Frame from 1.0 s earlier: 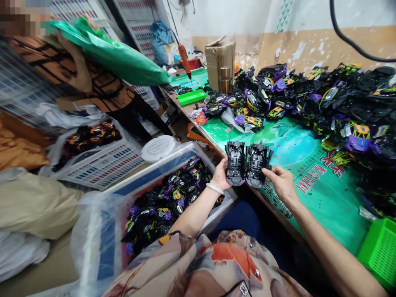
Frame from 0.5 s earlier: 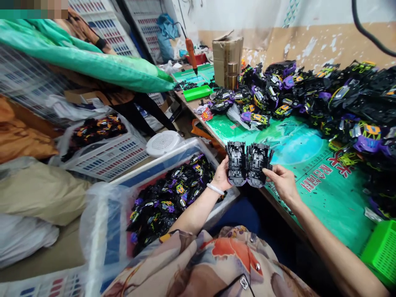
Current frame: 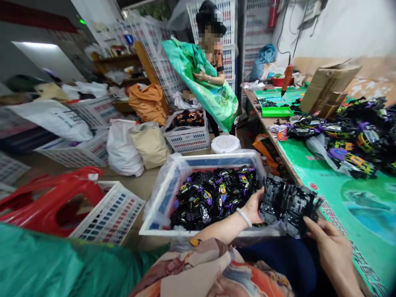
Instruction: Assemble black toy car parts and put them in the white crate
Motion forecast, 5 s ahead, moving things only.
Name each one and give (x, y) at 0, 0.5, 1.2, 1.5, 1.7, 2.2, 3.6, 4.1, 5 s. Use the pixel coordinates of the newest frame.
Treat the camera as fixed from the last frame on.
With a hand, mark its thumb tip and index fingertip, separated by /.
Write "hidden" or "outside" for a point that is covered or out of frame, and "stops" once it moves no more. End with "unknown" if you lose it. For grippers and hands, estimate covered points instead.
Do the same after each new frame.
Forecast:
black toy car body: (273, 200) (248, 195) (259, 199) (256, 208) (246, 205) (236, 194) hidden hidden hidden
black toy car body: (299, 211) (269, 200) (281, 206) (277, 218) (263, 209) (248, 209) hidden hidden hidden
black toy car body: hidden hidden hidden hidden hidden hidden (350, 146) (352, 153) (379, 207)
black toy car body: hidden hidden hidden hidden hidden hidden (392, 150) outside outside
left hand: (266, 188)/(278, 197) (243, 184)/(252, 188) (253, 188)/(262, 192) (252, 198)/(260, 204) (239, 194)/(247, 199) (233, 188)/(236, 191) (354, 167)/(364, 158) (352, 157)/(351, 147) (380, 202)/(375, 194)
right hand: (306, 219)/(315, 230) (274, 205)/(283, 211) (284, 214)/(292, 220) (281, 224)/(289, 232) (265, 211)/(272, 217) (256, 207)/(256, 209) outside outside outside

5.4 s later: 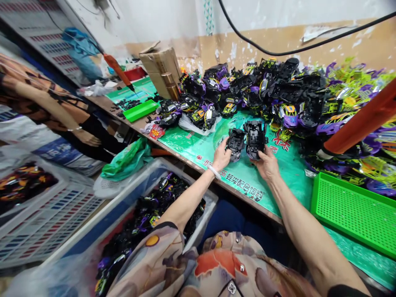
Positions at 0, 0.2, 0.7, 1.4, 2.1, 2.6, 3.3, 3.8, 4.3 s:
black toy car body: (235, 143) (227, 142) (204, 160) (189, 179) (175, 206) (172, 222) (167, 233) hidden hidden
black toy car body: (254, 139) (246, 137) (224, 154) (212, 174) (196, 200) (195, 213) (187, 216) (157, 232) hidden
left hand: (228, 150)/(231, 137) (222, 152)/(219, 137) (198, 167)/(194, 156) (175, 187)/(180, 177) (161, 213)/(165, 203) (159, 232)/(162, 220) (159, 242)/(161, 233) unknown
right hand: (258, 152)/(260, 144) (249, 158)/(252, 144) (233, 182)/(231, 161) (219, 201)/(220, 180) (205, 228)/(205, 202) (207, 243)/(205, 212) (197, 238)/(197, 217) (167, 241)/(166, 225) unknown

